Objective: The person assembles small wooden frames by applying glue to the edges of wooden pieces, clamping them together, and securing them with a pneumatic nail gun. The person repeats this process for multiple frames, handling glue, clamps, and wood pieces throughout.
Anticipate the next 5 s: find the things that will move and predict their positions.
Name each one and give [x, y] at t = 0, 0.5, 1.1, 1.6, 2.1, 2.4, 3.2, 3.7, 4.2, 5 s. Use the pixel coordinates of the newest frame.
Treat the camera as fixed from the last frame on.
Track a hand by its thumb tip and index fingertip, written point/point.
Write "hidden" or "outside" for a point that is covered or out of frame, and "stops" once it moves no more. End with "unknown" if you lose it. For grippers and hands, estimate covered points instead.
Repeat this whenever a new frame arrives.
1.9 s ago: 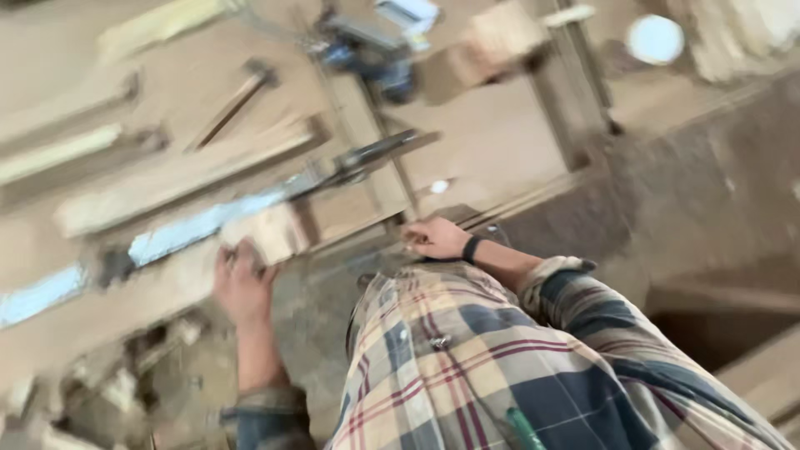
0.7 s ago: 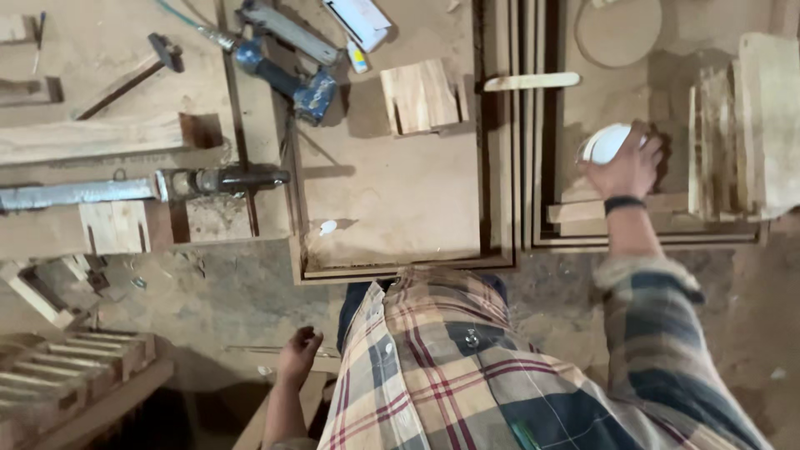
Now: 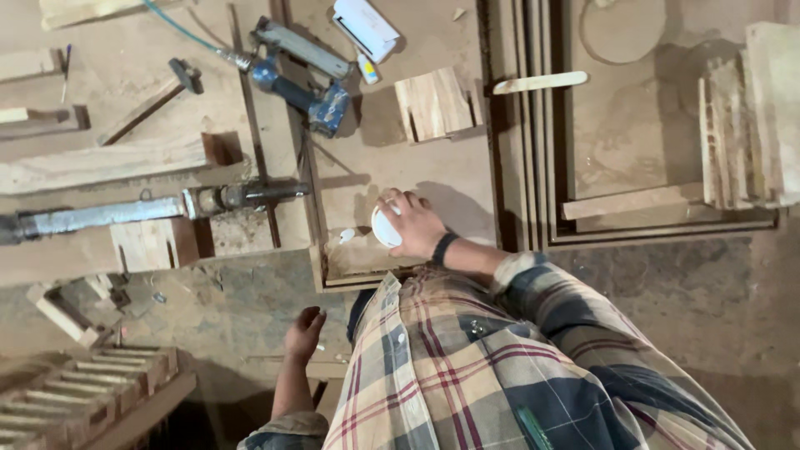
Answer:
flat wooden glue stick: [540, 82] [534, 80] [541, 144] [363, 258] [291, 276] [247, 296] [87, 316] [76, 295] [102, 268] [156, 263]
left hand: [327, 307]/[320, 301] [369, 345]/[360, 342] [353, 303]/[347, 287] [328, 239]/[342, 215] [273, 248]/[281, 241] [229, 280]/[235, 270] [84, 285]/[98, 288] [102, 261]/[109, 257] [118, 251]/[126, 227] [136, 226]/[113, 192]
right hand: [395, 255]/[384, 205] [542, 102]/[554, 68] [560, 159]/[545, 155] [408, 259]/[391, 256] [342, 271]/[334, 266] [306, 281]/[301, 281] [164, 305]/[171, 299] [155, 298]/[158, 290] [173, 275]/[177, 271] [224, 240]/[213, 214]

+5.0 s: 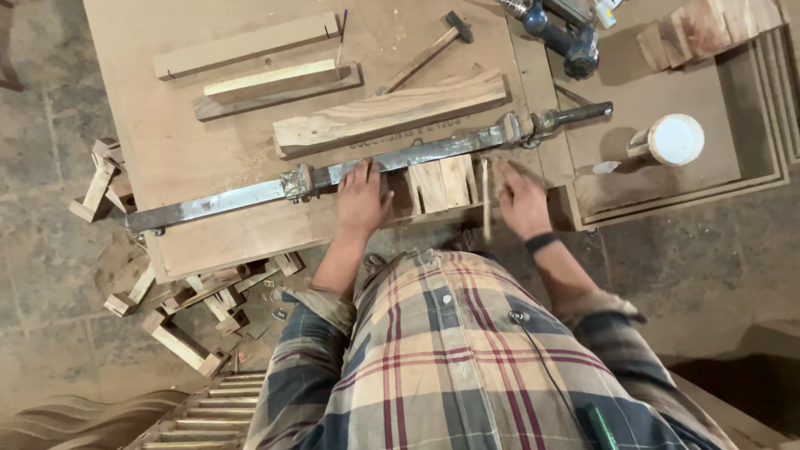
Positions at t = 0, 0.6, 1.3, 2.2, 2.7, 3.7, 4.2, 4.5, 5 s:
flat wooden glue stick: [486, 200] [432, 225] [383, 247] [432, 232] [392, 309] [492, 259] [497, 255] [548, 224] [650, 202]
left hand: [391, 195]/[374, 162] [389, 206]/[375, 167] [372, 288]/[360, 276] [478, 313]/[479, 306] [473, 314]/[474, 308] unknown
right hand: [504, 188]/[499, 160] [486, 203]/[491, 190] [473, 323]/[465, 319] [438, 227]/[431, 221] [436, 298]/[434, 290] [487, 274]/[492, 255] [490, 272]/[497, 254] [529, 238]/[546, 209] [625, 218]/[631, 193]

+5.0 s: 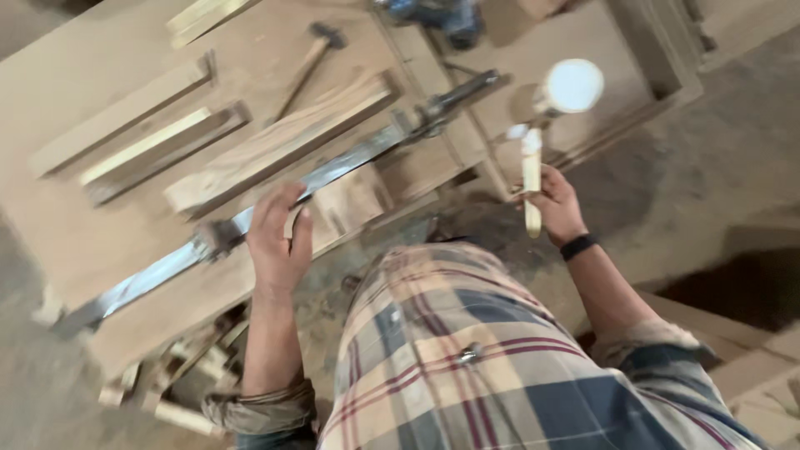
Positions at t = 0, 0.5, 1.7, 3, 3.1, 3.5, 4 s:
flat wooden glue stick: [531, 181] [600, 92] [610, 89] [601, 146] [611, 146] [609, 116] [598, 95]
left hand: [308, 220]/[299, 191] [370, 242]/[348, 202] stops
right hand: [532, 192]/[531, 168] [603, 113]/[603, 109] [616, 115]/[618, 112] [602, 156]/[599, 161] [607, 156]/[603, 159] [613, 133]/[596, 133] [600, 120]/[605, 114]

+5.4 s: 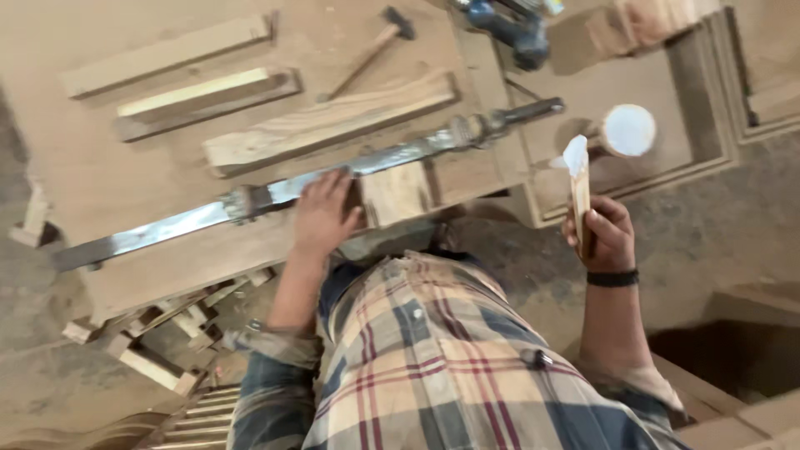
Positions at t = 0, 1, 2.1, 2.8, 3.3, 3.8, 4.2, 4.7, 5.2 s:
flat wooden glue stick: [580, 195] [392, 241] [390, 243] [378, 238] [404, 268] [423, 240] [404, 247] [419, 263] [406, 244]
left hand: [357, 209]/[345, 174] [377, 187]/[364, 154] [376, 187]/[364, 155] [373, 188]/[360, 155] [365, 195]/[354, 160] [395, 206]/[379, 151] [380, 211]/[367, 158] stops
right hand: [590, 217]/[577, 209] [398, 267]/[401, 259] [399, 279]/[400, 265] [389, 276]/[386, 258] [409, 292]/[411, 275] [426, 266]/[433, 253] [406, 273]/[410, 259] [416, 290]/[426, 268] [408, 274]/[414, 253]

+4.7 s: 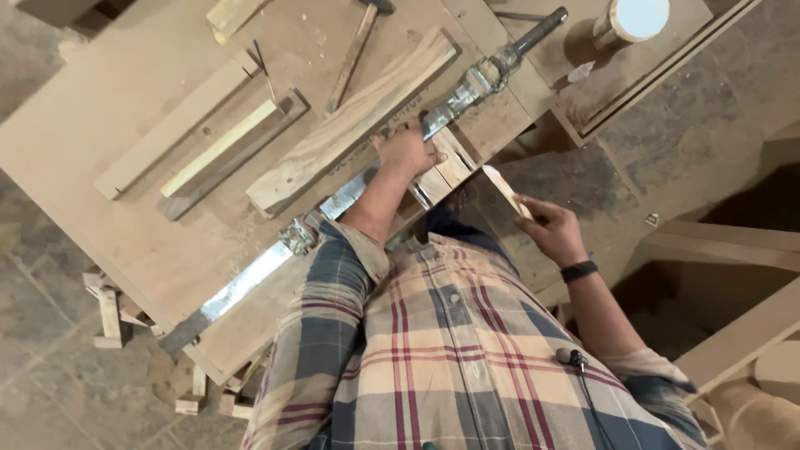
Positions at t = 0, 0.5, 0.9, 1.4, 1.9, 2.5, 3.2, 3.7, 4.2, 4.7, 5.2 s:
flat wooden glue stick: [506, 191] [487, 179] [500, 182] [481, 181] [481, 178] [476, 171] [486, 183] [578, 164] [630, 7] outside [644, 5]
left hand: [444, 161]/[413, 117] [448, 160]/[417, 115] [447, 156]/[414, 114] [441, 155]/[409, 117] [438, 154]/[407, 110] [436, 151]/[406, 116] [441, 153]/[408, 113] [416, 165]/[392, 130] [393, 182]/[369, 151] [416, 181]/[391, 146] [425, 175]/[400, 140]
right hand: [514, 217]/[514, 194] [499, 205]/[499, 183] [506, 210]/[507, 185] [492, 210]/[492, 187] [485, 204]/[483, 181] [482, 200]/[481, 174] [491, 210]/[489, 185] [569, 188]/[580, 170] [614, 52]/[623, 29] [599, 7]/[594, 9] [530, 24]/[529, 18]

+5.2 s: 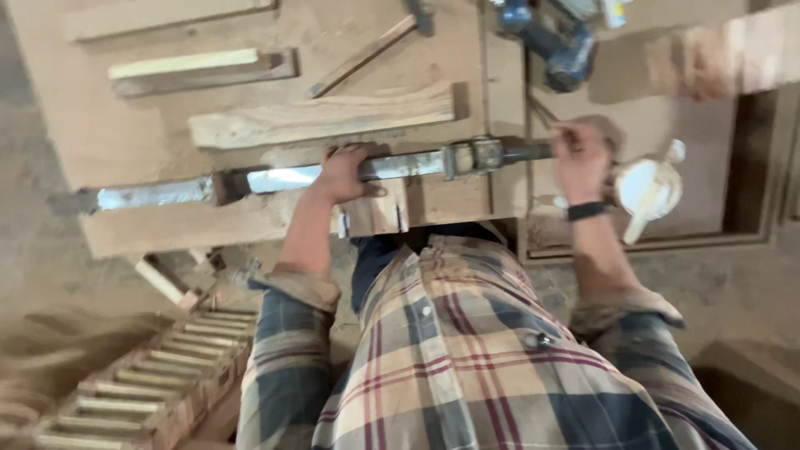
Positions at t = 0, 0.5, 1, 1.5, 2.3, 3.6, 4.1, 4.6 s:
stack of thin wooden slats: hidden hidden hidden outside outside outside [596, 292] [342, 420]
left hand: [381, 196]/[382, 150] [356, 177]/[358, 132] [344, 161]/[336, 132] [663, 228]/[656, 216] outside outside/[775, 132] [568, 313]/[516, 264] [347, 446]/[336, 398]
right hand: [557, 129]/[560, 123] [505, 201]/[528, 180] [536, 322]/[528, 323] [741, 319]/[724, 320] outside outside/[780, 99] [580, 240]/[536, 242] [293, 390]/[308, 388]

